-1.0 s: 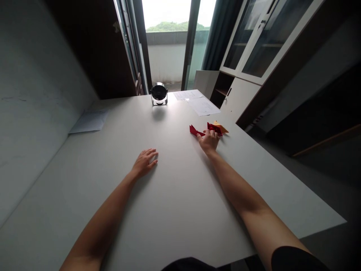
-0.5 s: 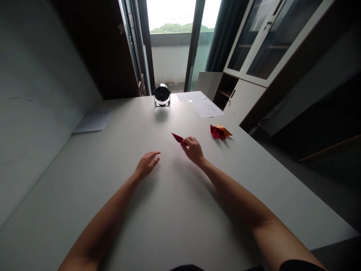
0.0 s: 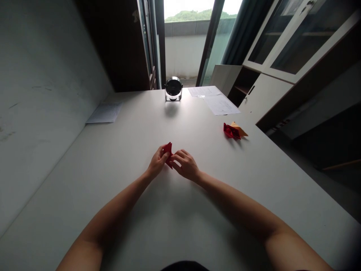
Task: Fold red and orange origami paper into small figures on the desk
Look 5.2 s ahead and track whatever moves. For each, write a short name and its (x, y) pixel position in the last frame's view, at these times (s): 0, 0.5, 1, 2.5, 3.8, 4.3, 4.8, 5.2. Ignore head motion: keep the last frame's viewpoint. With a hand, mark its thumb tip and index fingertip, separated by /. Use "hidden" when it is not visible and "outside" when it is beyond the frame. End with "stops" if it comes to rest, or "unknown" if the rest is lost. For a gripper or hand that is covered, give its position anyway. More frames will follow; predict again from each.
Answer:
red origami paper figure: (168, 153) (170, 158) (172, 163) (172, 153) (174, 152) (170, 156) (172, 159) (173, 157)
left hand: (169, 152)/(169, 145) (171, 153)/(174, 149) (178, 166)/(176, 148) (171, 156)/(174, 151) (173, 155)/(172, 155) (165, 149)/(169, 150) (171, 158)/(175, 155) (171, 160)/(176, 155)
right hand: (171, 162)/(171, 162) (178, 152)/(178, 152) (178, 157)/(177, 158) (188, 147)/(189, 148) (176, 156)/(174, 157) (178, 159)/(175, 160) (179, 154)/(178, 155) (182, 152)/(180, 153)

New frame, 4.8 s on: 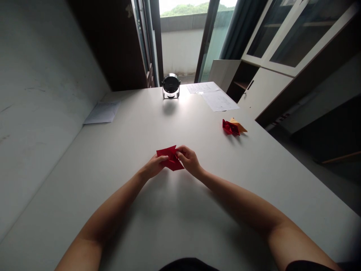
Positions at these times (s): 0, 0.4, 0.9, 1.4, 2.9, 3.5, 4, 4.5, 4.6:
left hand: (169, 157)/(174, 154) (170, 159)/(174, 153) (172, 163)/(173, 158) (169, 157)/(168, 151) (173, 158)/(174, 154) (177, 160)/(176, 154) (171, 158)/(170, 151) stops
right hand: (178, 152)/(176, 154) (181, 150)/(179, 151) (181, 149)/(180, 150) (180, 150)/(179, 150) (181, 151)/(179, 152) (178, 157)/(178, 155) (180, 149)/(179, 149) (174, 153)/(182, 159) (176, 151)/(182, 158)

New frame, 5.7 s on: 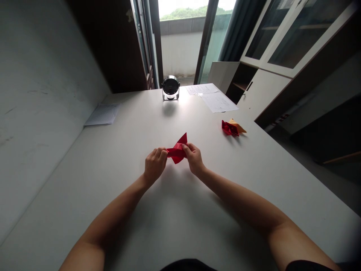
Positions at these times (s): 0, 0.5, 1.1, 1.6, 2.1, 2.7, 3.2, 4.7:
red origami paper figure: (178, 151) (173, 153) (171, 155) (172, 154) (169, 154) (175, 153) (172, 156) (176, 172)
left hand: (168, 155)/(168, 157) (171, 157)/(170, 155) (169, 157)/(166, 154) (166, 156)/(163, 153) (163, 154)/(162, 152) (168, 155)/(163, 153) (159, 148)/(156, 148) (168, 161)/(169, 164)
right hand: (184, 145)/(184, 149) (178, 151)/(180, 151) (180, 152)/(180, 151) (182, 151)/(179, 157) (175, 156)/(173, 147) (186, 143)/(183, 143) (187, 143)/(185, 144) (180, 154)/(178, 155)

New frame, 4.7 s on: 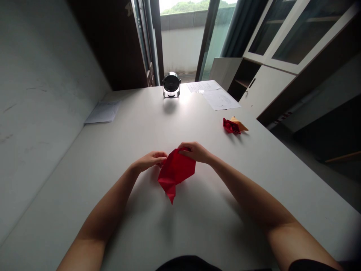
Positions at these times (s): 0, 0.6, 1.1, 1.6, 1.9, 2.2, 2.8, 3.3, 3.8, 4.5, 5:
red origami paper figure: (176, 169) (175, 168) (174, 166) (168, 159) (162, 155) (148, 153) (132, 152) (124, 148) (111, 144) stops
red origami paper figure: (232, 127) (232, 127) (232, 127) (232, 127) (232, 127) (232, 127) (232, 127) (232, 127) (232, 127) (227, 127) (222, 125)
left hand: (168, 159)/(169, 162) (168, 158)/(169, 162) (168, 156)/(168, 159) (151, 140)/(152, 144) (145, 140)/(146, 143) (132, 137)/(130, 136) (138, 156)/(137, 146) (126, 153)/(126, 143) (121, 148)/(122, 141) (161, 154)/(165, 150) (160, 154)/(164, 150)
right hand: (181, 152)/(179, 153) (181, 151)/(178, 152) (182, 149)/(179, 150) (180, 145)/(180, 144) (172, 156)/(169, 153) (162, 151)/(159, 149) (143, 152)/(139, 139) (136, 164)/(135, 150) (195, 144)/(192, 143) (226, 131)/(231, 128) (217, 131)/(216, 130)

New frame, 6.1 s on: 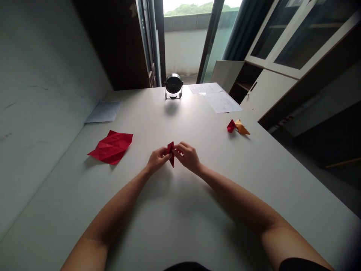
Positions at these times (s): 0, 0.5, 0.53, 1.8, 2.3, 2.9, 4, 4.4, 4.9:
red origami paper figure: (171, 153) (170, 150) (170, 150) (165, 150) (165, 151) (162, 152) (170, 150) (168, 151) (168, 152)
left hand: (172, 155)/(171, 154) (169, 150)/(170, 152) (168, 150)/(170, 152) (166, 149)/(167, 150) (167, 150)/(165, 149) (157, 146)/(155, 146) (164, 147)/(160, 143) (162, 146)/(161, 146) (162, 148)/(159, 149)
right hand: (174, 151)/(173, 151) (179, 146)/(178, 147) (180, 145)/(179, 147) (170, 159)/(170, 158) (172, 160)/(171, 161) (170, 167)/(167, 169) (176, 151)/(177, 153) (180, 152)/(178, 154) (175, 159)/(172, 150)

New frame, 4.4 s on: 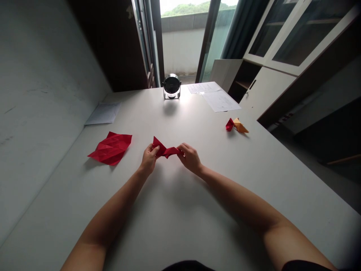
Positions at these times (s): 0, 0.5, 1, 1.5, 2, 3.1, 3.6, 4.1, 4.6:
red origami paper figure: (166, 151) (166, 152) (167, 153) (173, 152) (171, 147) (173, 147) (177, 149) (169, 157) (168, 157)
left hand: (160, 147)/(159, 146) (160, 148)/(158, 149) (162, 148)/(162, 149) (172, 154)/(169, 145) (164, 149)/(163, 145) (161, 146)/(159, 149) (169, 153)/(171, 151) (158, 150)/(161, 148) (162, 147)/(162, 147)
right hand: (179, 152)/(177, 153) (173, 159)/(170, 149) (169, 159)/(167, 155) (174, 150)/(174, 153) (181, 143)/(181, 147) (183, 142)/(183, 143) (188, 138)/(187, 140) (177, 146)/(177, 146) (174, 153)/(175, 148)

